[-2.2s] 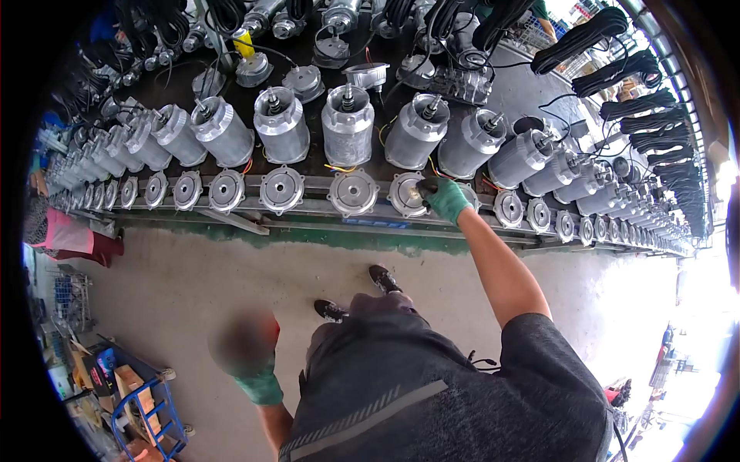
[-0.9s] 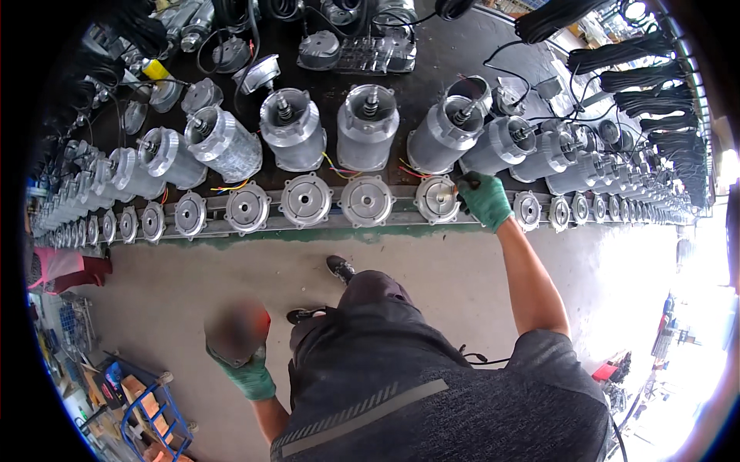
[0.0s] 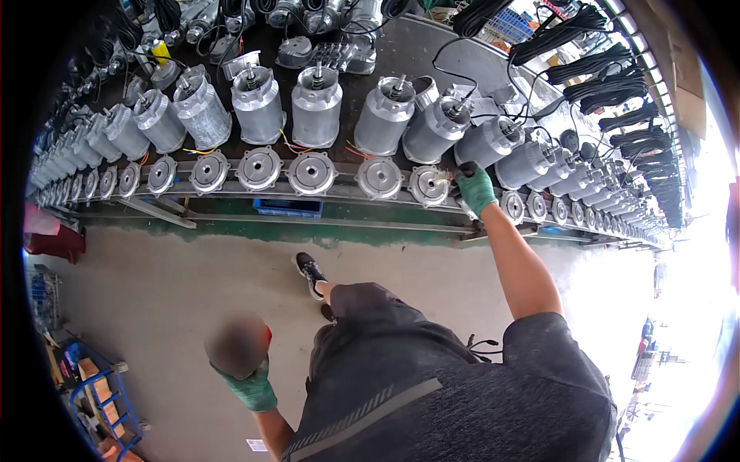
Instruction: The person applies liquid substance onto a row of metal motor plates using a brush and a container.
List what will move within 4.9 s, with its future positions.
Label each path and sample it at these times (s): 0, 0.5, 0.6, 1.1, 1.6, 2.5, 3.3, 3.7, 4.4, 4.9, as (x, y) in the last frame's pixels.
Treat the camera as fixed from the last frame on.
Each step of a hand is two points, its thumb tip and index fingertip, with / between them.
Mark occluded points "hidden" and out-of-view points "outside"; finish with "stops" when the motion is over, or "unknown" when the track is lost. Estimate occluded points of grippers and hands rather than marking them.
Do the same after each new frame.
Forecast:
red square tin container: (238, 345) (265, 363) (272, 358) (332, 310) (382, 296) (447, 281) (489, 334) (510, 332) (560, 278) (566, 276)
small wooden-handled paintbrush: (453, 174) (442, 180) (446, 175) (485, 198) (528, 187) (556, 197) (574, 208) (564, 211) (589, 211) (580, 215)
left hand: (264, 350)/(219, 337) (291, 359)/(247, 349) (301, 357)/(255, 346) (353, 315)/(319, 295) (397, 304)/(364, 285) (448, 280)/(444, 262) (495, 328)/(483, 322) (515, 327)/(503, 328) (556, 277)/(561, 265) (563, 270)/(565, 262)
right hand: (454, 172)/(455, 169) (443, 182)/(440, 179) (452, 177)/(449, 172) (488, 194)/(487, 193) (528, 186)/(525, 186) (559, 197)/(557, 196) (576, 204)/(574, 203) (566, 206)/(564, 206) (592, 208)/(589, 209) (582, 216)/(580, 211)

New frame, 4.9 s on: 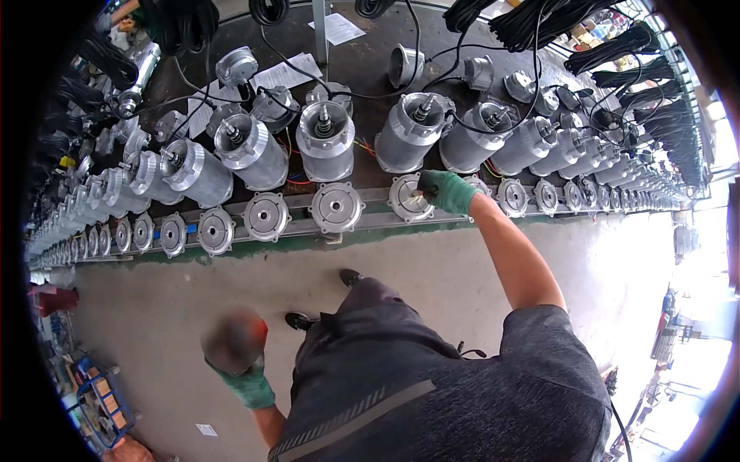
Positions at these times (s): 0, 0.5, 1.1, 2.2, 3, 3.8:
red square tin container: (235, 340) (267, 317) (298, 339) (435, 342) (494, 288) (543, 270)
small wooden-handled paintbrush: (421, 193) (489, 191) (500, 181) (560, 185) (591, 184) (590, 189)
left hand: (242, 328)/(227, 319) (271, 309)/(262, 296) (317, 336)/(290, 329) (451, 342)/(416, 343) (500, 288)/(489, 273) (541, 271)/(544, 259)
right hand: (425, 195)/(421, 186) (495, 188)/(496, 187) (507, 182)/(504, 176) (564, 182)/(561, 180) (594, 183)/(591, 181) (597, 188)/(592, 186)

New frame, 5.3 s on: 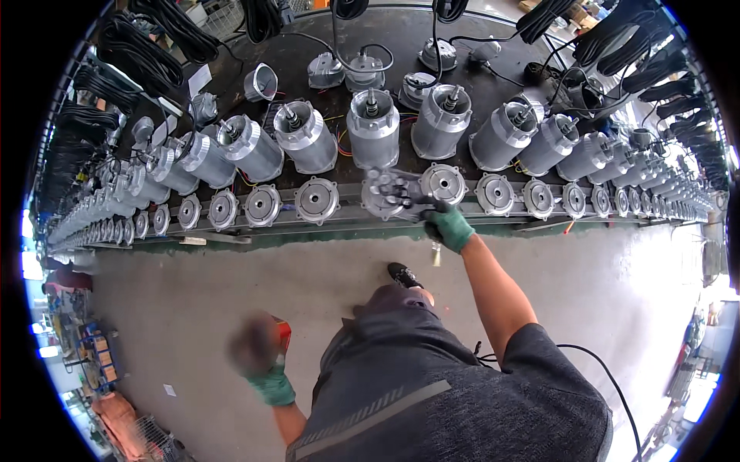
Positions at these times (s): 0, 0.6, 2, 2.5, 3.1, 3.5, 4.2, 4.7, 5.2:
red square tin container: (260, 342) (272, 348) (299, 319) (330, 296) (436, 265) (492, 290) (505, 282) (515, 270) (519, 269)
small wooden-handled paintbrush: (436, 244) (453, 194) (484, 168) (506, 190) (560, 208) (530, 284) (580, 270) (583, 267) (592, 257)
clear plastic tray of black ring seals: (397, 192) (346, 182) stops
left hand: (263, 333)/(252, 328) (286, 340)/(264, 329) (307, 311)/(295, 299) (352, 305)/(311, 285) (458, 286)/(422, 247) (499, 301)/(479, 277) (517, 297)/(492, 274) (531, 283)/(501, 260) (534, 281)/(505, 258)
right hand: (424, 214)/(418, 202) (441, 166)/(443, 165) (495, 168)/(491, 164) (510, 189)/(506, 185) (581, 197)/(571, 194) (537, 285)/(533, 278) (594, 267)/(587, 260) (597, 274)/(594, 269) (606, 260)/(601, 254)

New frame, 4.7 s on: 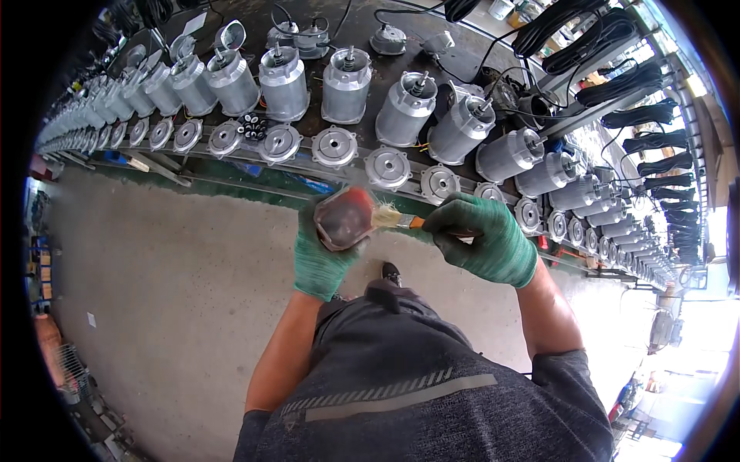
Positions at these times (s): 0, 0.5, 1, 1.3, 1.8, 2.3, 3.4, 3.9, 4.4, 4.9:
red square tin container: (346, 218) (354, 220) (356, 222) (343, 226) (298, 280) (295, 298) (326, 280) (368, 281) (401, 291) (450, 338)
small wooden-handled paintbrush: (416, 222) (441, 218) (442, 210) (455, 207) (453, 182) (412, 152) (502, 198) (540, 200) (533, 214) (561, 222)
left hand: (369, 243)/(326, 199) (376, 244)/(334, 200) (378, 245)/(336, 203) (364, 247)/(325, 207) (321, 285)/(283, 261) (317, 300)/(276, 283) (347, 289)/(301, 268) (384, 289)/(346, 270) (414, 299)/(382, 281) (458, 337)/(438, 331)
right hand: (443, 240)/(431, 227) (466, 230)/(455, 217) (468, 201)/(457, 202) (478, 199)/(471, 202) (462, 178)/(462, 178) (421, 144)/(420, 146) (505, 191)/(504, 194) (544, 197)/(540, 197) (537, 213)/(536, 210) (569, 216)/(565, 218)

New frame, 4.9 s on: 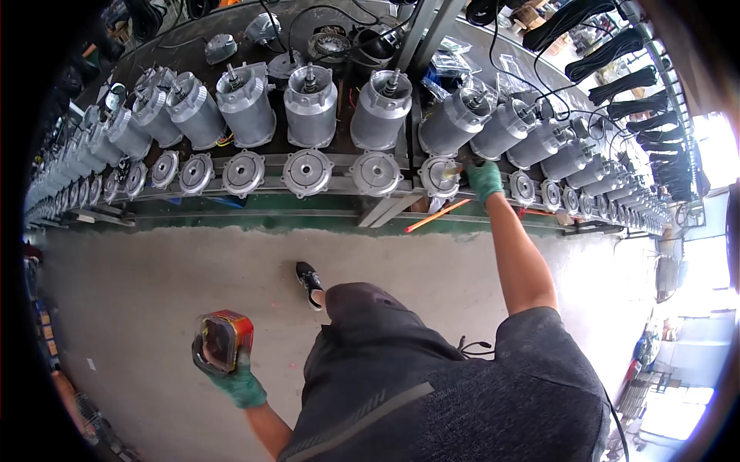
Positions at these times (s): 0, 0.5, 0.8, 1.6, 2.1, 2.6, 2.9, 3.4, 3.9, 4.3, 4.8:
red square tin container: (225, 340) (285, 371) (305, 361) (417, 285) (468, 258) (493, 272) (502, 305) (517, 327) (572, 276) (588, 258) (589, 250)
small wooden-handled paintbrush: (457, 171) (501, 170) (497, 176) (529, 186) (567, 184) (560, 194) (584, 192) (575, 198) (590, 205) (599, 202) (605, 206)
left hand: (243, 340)/(203, 330) (297, 364)/(267, 364) (305, 360)/(283, 352) (436, 289)/(395, 277) (483, 262)/(451, 247) (502, 276)/(479, 260) (513, 305)/(489, 300) (521, 326)/(510, 328) (572, 274)/(570, 266) (589, 262)/(584, 246) (590, 255)/(585, 239)
right hand: (466, 159)/(463, 164) (499, 156)/(496, 160) (498, 168)/(497, 170) (532, 180)/(530, 183) (571, 179)/(567, 183) (564, 192)/(561, 188) (588, 184)/(585, 189) (578, 195)/(576, 193) (594, 201)/(591, 203) (603, 204)/(600, 202) (608, 203)/(605, 204)

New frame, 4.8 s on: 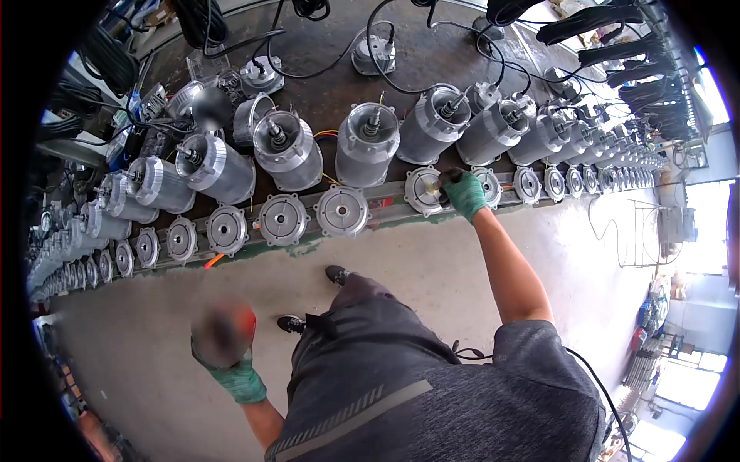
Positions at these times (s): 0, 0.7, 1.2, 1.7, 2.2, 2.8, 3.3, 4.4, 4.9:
red square tin container: (224, 331) (278, 350) (377, 378) (436, 354) (502, 300) (522, 289) (542, 278) (573, 319) (597, 287)
small wooden-handled paintbrush: (441, 184) (499, 182) (512, 174) (534, 179) (571, 169) (566, 175) (577, 183) (596, 173) (628, 177)
left hand: (243, 336)/(204, 317) (290, 350)/(266, 343) (397, 372)/(360, 371) (442, 347)/(433, 347) (512, 301)/(492, 298) (531, 290)/(512, 282) (543, 277)/(540, 270) (578, 312)/(567, 321) (594, 282)/(598, 279)
right hand: (444, 176)/(443, 178) (503, 174)/(500, 178) (516, 168)/(512, 167) (535, 173)/(531, 175) (570, 170)/(569, 167) (573, 178)/(568, 174) (579, 179)/(577, 177) (599, 175)/(595, 170) (635, 177)/(631, 176)

